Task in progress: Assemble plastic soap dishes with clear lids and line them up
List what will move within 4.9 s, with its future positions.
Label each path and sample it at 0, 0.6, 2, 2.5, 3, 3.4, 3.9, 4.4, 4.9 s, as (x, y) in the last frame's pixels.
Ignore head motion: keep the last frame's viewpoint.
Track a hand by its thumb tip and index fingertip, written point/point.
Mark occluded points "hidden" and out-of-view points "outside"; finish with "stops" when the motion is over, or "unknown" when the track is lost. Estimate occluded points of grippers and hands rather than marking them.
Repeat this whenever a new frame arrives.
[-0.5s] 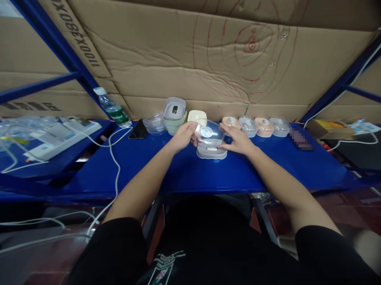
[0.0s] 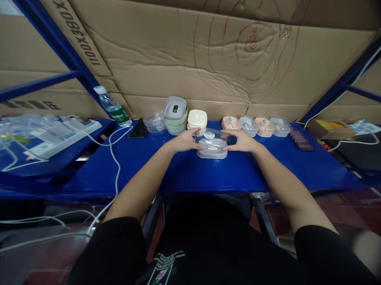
gray soap dish with cream base: (212, 150) (213, 149) (216, 135) (215, 131) (214, 127) stops
clear plastic lid: (211, 139) (213, 145) (216, 130) (215, 127) (214, 123) stops
cream soap dish base: (198, 117) (198, 117) (198, 117) (198, 117) (198, 117) (198, 117) (197, 117) (196, 112) (209, 106)
left hand: (206, 148)/(203, 128) (203, 158)/(206, 142) (208, 149)/(209, 139) (208, 150)/(209, 138) (206, 145)/(207, 137) (190, 124)/(190, 120) (194, 131)/(197, 124) (193, 128)/(194, 127) (200, 127)/(198, 127)
right hand: (223, 151)/(218, 131) (226, 155)/(218, 137) (224, 141)/(223, 132) (215, 146)/(214, 128) (215, 140)/(213, 129) (214, 145)/(211, 133) (214, 145)/(212, 134) (214, 145)/(212, 135) (219, 138)/(230, 112)

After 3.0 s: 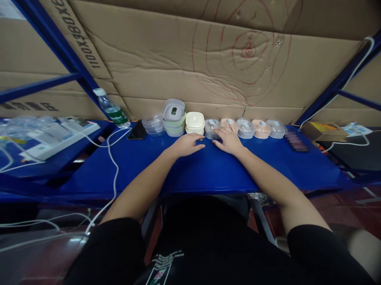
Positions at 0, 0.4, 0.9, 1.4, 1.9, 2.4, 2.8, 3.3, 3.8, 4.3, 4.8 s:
cream soap dish base: (195, 120) (195, 120) (195, 119) (194, 114) (206, 108) (212, 133) (206, 151) (207, 155) stops
left hand: (204, 146)/(205, 138) (188, 126)/(188, 122) (192, 133)/(194, 125) (191, 130)/(192, 128) (197, 128)/(196, 129) (206, 143)/(202, 143) (192, 161)/(201, 148) (192, 155)/(200, 148) (189, 130)/(189, 125) (175, 122)/(171, 118) (171, 118)/(169, 118)
right hand: (213, 142)/(210, 130) (212, 146)/(209, 135) (212, 147)/(209, 136) (212, 147)/(209, 137) (217, 140)/(227, 114) (217, 147)/(226, 116) (213, 166)/(208, 139) (211, 164)/(207, 146) (212, 158)/(209, 145) (213, 152)/(211, 142) (214, 150)/(211, 142)

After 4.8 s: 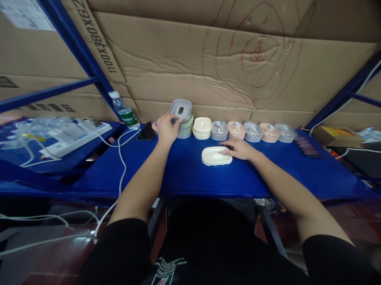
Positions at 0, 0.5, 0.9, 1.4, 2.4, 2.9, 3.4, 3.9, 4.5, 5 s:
gray slotted soap dish tray: (181, 110) (214, 119) (224, 133) (220, 141) (218, 154) stops
clear plastic lid: (162, 124) (162, 124) (162, 124) (162, 124) (162, 124) (163, 124) (163, 124) (142, 110) (218, 133) (217, 144)
left hand: (179, 120)/(178, 120) (191, 121)/(193, 127) (205, 123)/(211, 136) (213, 150)/(213, 138) (209, 167)/(205, 155) (171, 114)/(169, 114) (166, 124)/(164, 123) (125, 100)/(140, 113) (207, 122)/(208, 132) (214, 151)/(210, 134)
right hand: (221, 152)/(218, 145) (223, 146)/(233, 118) (225, 146)/(242, 116) (226, 156)/(226, 134) (229, 167)/(225, 150) (229, 167)/(221, 148) (229, 166)/(220, 148) (228, 164)/(220, 145) (224, 146)/(227, 121) (228, 154)/(223, 131)

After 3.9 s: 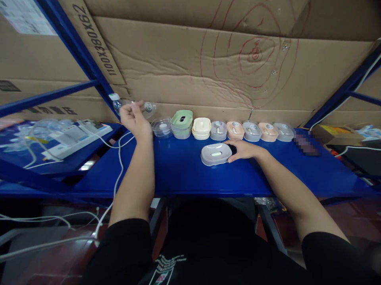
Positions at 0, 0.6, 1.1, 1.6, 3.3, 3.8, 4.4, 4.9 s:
gray slotted soap dish tray: (216, 154) (217, 155) (217, 155) (217, 154) hidden hidden (296, 151) (296, 151)
clear plastic lid: (142, 111) (217, 133) (217, 144) (217, 150) hidden hidden (297, 147) (297, 147)
left hand: (125, 101)/(140, 115) (206, 122)/(207, 132) (214, 151)/(210, 134) (211, 165)/(207, 148) (213, 161)/(210, 148) (204, 134)/(204, 134) (188, 124)/(188, 124) (199, 134)/(201, 131)
right hand: (228, 163)/(220, 144) (224, 146)/(226, 120) (228, 154)/(222, 131) (231, 159)/(220, 138) unknown

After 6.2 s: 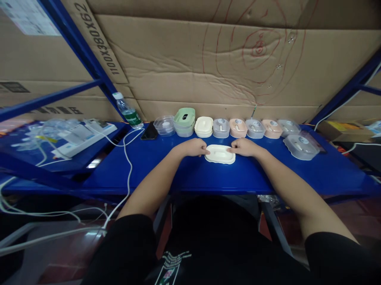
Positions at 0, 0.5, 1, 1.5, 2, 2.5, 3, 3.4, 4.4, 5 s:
green slotted soap dish tray: (185, 117) (185, 117) (184, 115) (200, 102) (221, 131) (221, 147) (219, 152) (218, 152) hidden (218, 152)
clear plastic lid: (165, 123) (165, 123) (165, 123) (165, 123) (165, 123) (165, 123) (165, 123) (165, 123) (156, 112) (208, 119)
left hand: (210, 154)/(202, 155) (200, 131)/(199, 127) (187, 124)/(186, 120) (194, 117)/(189, 116) (205, 119)/(206, 123) (212, 142)/(207, 147) (211, 146)/(205, 150) (198, 128)/(197, 127) (159, 112)/(158, 113) (190, 110)/(191, 117)
right hand: (227, 150)/(237, 151) (225, 151)/(237, 152) (225, 151)/(235, 151) (227, 140)/(228, 125) (227, 148)/(230, 120) (231, 161)/(230, 145) (230, 166)/(229, 151) (230, 165)/(227, 149) unknown

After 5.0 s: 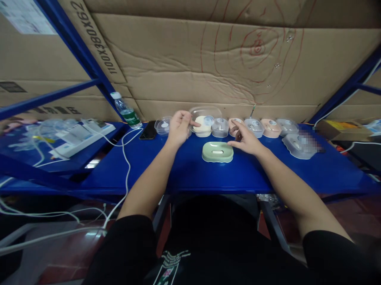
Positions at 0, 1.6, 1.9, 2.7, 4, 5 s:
green slotted soap dish tray: (217, 152) (218, 153) (218, 153) (218, 154) (252, 151) (274, 150)
clear plastic lid: (206, 119) (218, 147) (218, 148) (218, 148) (251, 144) (273, 145)
left hand: (188, 109)/(190, 116) (212, 145)/(207, 145) (212, 145)/(207, 147) (213, 145)/(207, 147) (170, 115)/(169, 118) (204, 139)/(204, 129)
right hand: (226, 145)/(229, 120) (228, 160)/(221, 141) (228, 159)/(220, 141) (230, 162)/(223, 144) (240, 145)/(242, 135) (256, 136)/(261, 126)

